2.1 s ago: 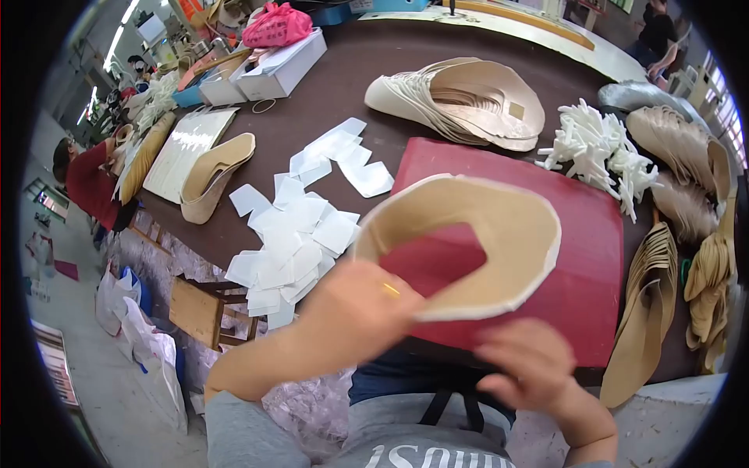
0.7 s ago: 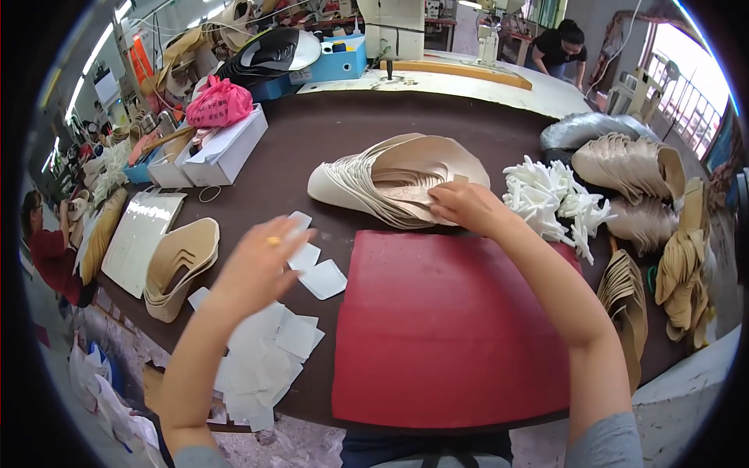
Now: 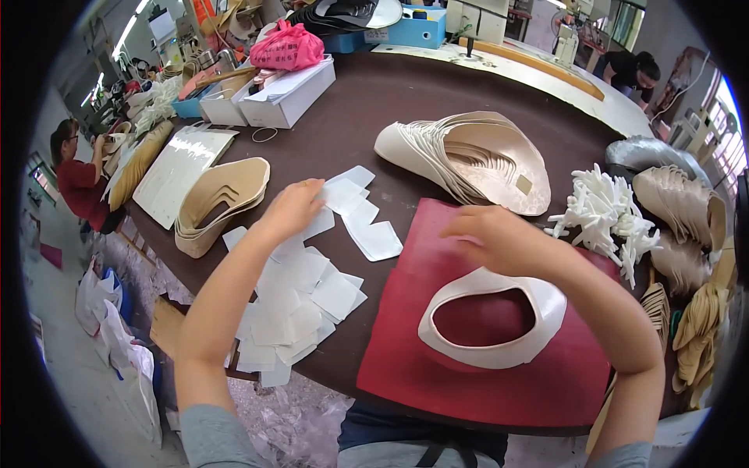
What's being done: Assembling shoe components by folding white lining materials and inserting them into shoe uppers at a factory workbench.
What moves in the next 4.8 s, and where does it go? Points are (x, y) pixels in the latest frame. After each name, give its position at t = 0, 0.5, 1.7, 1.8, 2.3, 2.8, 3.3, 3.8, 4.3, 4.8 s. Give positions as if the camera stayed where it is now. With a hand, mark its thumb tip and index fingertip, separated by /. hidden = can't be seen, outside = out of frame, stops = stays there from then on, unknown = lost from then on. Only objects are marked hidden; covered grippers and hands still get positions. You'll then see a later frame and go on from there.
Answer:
cream patterned shoe upper: (491, 316) (491, 316) (491, 316) (491, 316) (491, 316) (483, 310) (491, 316) (476, 310) (479, 322) (462, 329)
white V-shaped reinforcement sheet: (318, 213) (303, 201) (241, 193) (199, 201) (405, 202) (584, 364) (572, 364) (555, 374) (533, 409) (492, 388)
left hand: (313, 208)/(321, 190) (281, 200)/(290, 187) (201, 199)/(199, 186) (171, 204)/(163, 187) (252, 311)/(235, 261) (463, 376)/(479, 322) (479, 404)/(520, 365) (521, 394)/(526, 380) (514, 407)/(504, 407) (482, 402)/(479, 392)
right hand: (461, 247)/(449, 240) (326, 198)/(325, 195) (368, 211)/(356, 198) (373, 204)/(365, 194) (459, 250)/(454, 227) (560, 390)/(556, 384) (552, 397)/(597, 369) (560, 404)/(602, 384) (551, 402)/(556, 390) (584, 370)/(593, 321)

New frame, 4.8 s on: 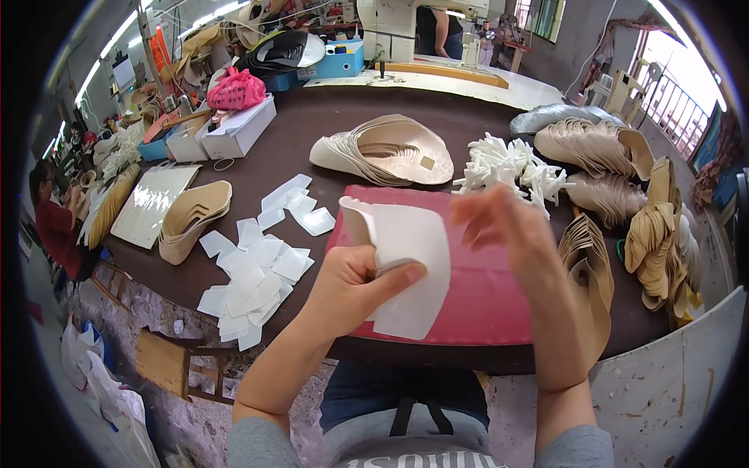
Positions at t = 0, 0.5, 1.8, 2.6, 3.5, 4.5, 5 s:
cream patterned shoe upper: (386, 240) (369, 239) (382, 281) (356, 291) (379, 300) (429, 242) (446, 236)
white V-shaped reinforcement sheet: (415, 269) (385, 277) (377, 286) hidden hidden hidden hidden
white foam strip: hidden hidden hidden hidden hidden (486, 186) (498, 214)
left hand: (410, 280)/(408, 278) (379, 256)/(388, 244) (361, 271)/(367, 258) (402, 271)/(408, 253) (419, 273)/(418, 252) (412, 299)/(430, 276) (463, 269)/(477, 241)
right hand: (465, 217)/(463, 191) (414, 275)/(411, 270) (406, 273)/(400, 277) (448, 272)/(442, 267) (465, 254)/(444, 255) (495, 195)/(490, 185) (505, 209)/(495, 202)

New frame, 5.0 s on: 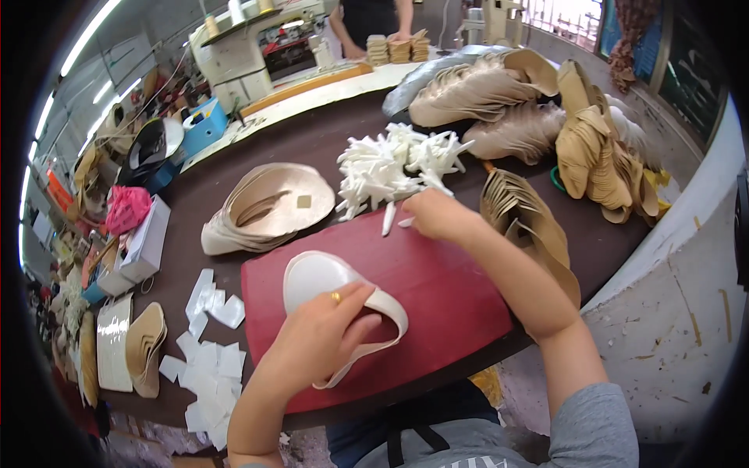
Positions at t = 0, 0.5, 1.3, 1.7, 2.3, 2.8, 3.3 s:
cream patterned shoe upper: (339, 298) (359, 318) (353, 324) (352, 323) (346, 331) (346, 333) (349, 302)
white V-shaped reinforcement sheet: hidden (378, 321) (368, 352) (369, 352) (360, 365) (356, 368) (369, 307)
white foam strip: (407, 221) (408, 345) (356, 333) (361, 327) (349, 332) (349, 334) hidden
left hand: (368, 328)/(371, 289) (341, 341)/(357, 308) (343, 356)/(360, 327) (353, 353)/(355, 326) (349, 374)/(346, 341) (350, 370)/(347, 343) (321, 366)/(299, 341)
right hand: (411, 213)/(399, 210) (418, 329)/(406, 309) (369, 334)/(369, 317) (379, 326)/(384, 304) (366, 340)/(353, 342) (361, 342)/(348, 344) (370, 320)/(362, 299)

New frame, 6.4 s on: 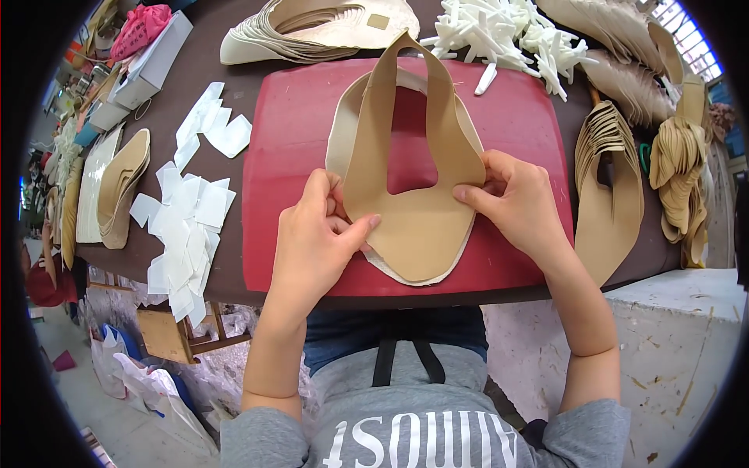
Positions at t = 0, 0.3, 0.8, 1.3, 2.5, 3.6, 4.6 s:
cream patterned shoe upper: (349, 146) (346, 144) (395, 186) (380, 156) (349, 184) (446, 124) (478, 125)
tan shoe lining: (412, 193) (410, 191) (401, 187) (414, 185) (360, 196) (486, 82) (514, 142)
left hand: (370, 225)/(347, 198) (369, 224)/(346, 200) (434, 264)/(447, 222) (448, 265)/(450, 211) (446, 197)/(451, 162) (488, 151)/(484, 129) (462, 163)/(472, 140)
right hand: (466, 193)/(466, 173) (464, 193)/(464, 174) (473, 184)/(467, 164) (480, 157)/(471, 143) (466, 142)/(457, 127) (503, 109)/(515, 96) (505, 138)/(523, 143)

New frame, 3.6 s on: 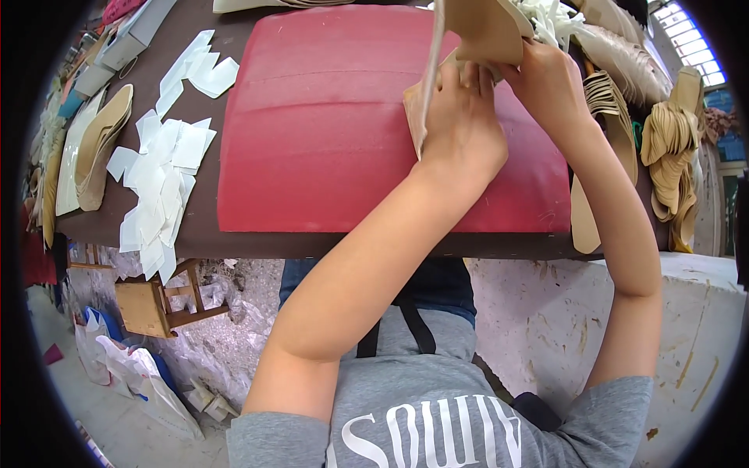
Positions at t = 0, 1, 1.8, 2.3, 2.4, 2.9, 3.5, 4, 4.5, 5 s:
cream patterned shoe upper: (439, 70) (472, 71) (505, 44) (327, 110) (323, 110) (313, 107) (319, 118) (319, 125) (321, 129) (312, 105)
tan shoe lining: (482, 33) (509, 91) (521, 55) (348, 139) (345, 139) (338, 135) (345, 144) (345, 148) (392, 127) (333, 129)
left hand: (482, 99)/(478, 78) (456, 106)/(466, 85) (459, 96)/(450, 99) (284, 182)/(283, 147) (297, 185)/(304, 144) (298, 176)/(299, 139) (283, 204)/(293, 168) (239, 197)/(249, 176) (235, 195)/(242, 189) (306, 195)/(325, 177)
right hand: (498, 59)/(511, 48) (499, 88)/(517, 96) (540, 98)/(547, 90) (404, 162)/(378, 139) (404, 154)/(376, 137) (380, 148)/(353, 128) (397, 177)/(371, 147) (371, 209)/(350, 158) (282, 204)/(277, 153) (407, 87)/(389, 82)

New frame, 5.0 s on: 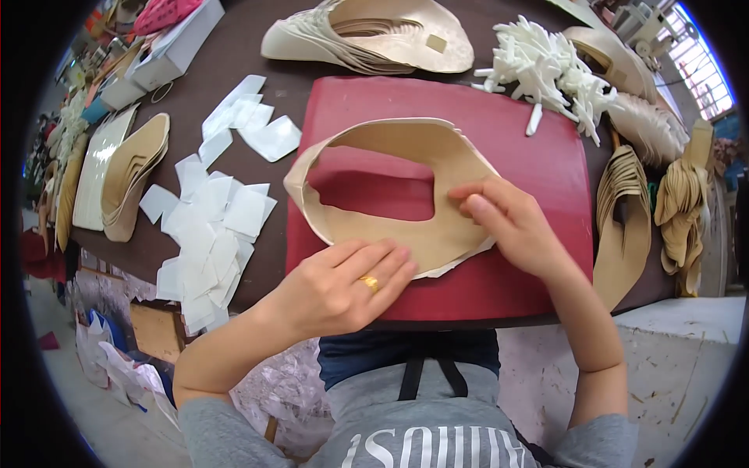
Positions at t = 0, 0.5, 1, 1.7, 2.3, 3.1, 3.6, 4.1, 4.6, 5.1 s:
cream patterned shoe upper: (396, 195) (392, 194) (381, 185) (390, 171) (394, 169) (391, 171) (427, 229) (398, 154) (406, 189) (449, 175)
tan shoe lining: (415, 222) (412, 224) (416, 202) (406, 204) (417, 191) (408, 206) (485, 225) (400, 121) (404, 164) (450, 150)
left hand: (384, 277)/(403, 264) (352, 262)/(366, 253) (404, 263)/(405, 240) (394, 279)/(405, 256) (341, 212)/(357, 196) (315, 198)/(338, 186) (330, 300)/(349, 280) (336, 292)/(352, 278) (369, 301)/(381, 284) (411, 298)/(411, 292)
right hand: (486, 193)/(468, 183) (456, 253)/(446, 237) (436, 237)/(435, 230) (442, 234)/(436, 218) (425, 278)/(417, 207) (398, 325)/(382, 256) (429, 337)/(422, 274) (434, 291)/(414, 267) (460, 287)/(445, 264) (466, 293)/(455, 275)

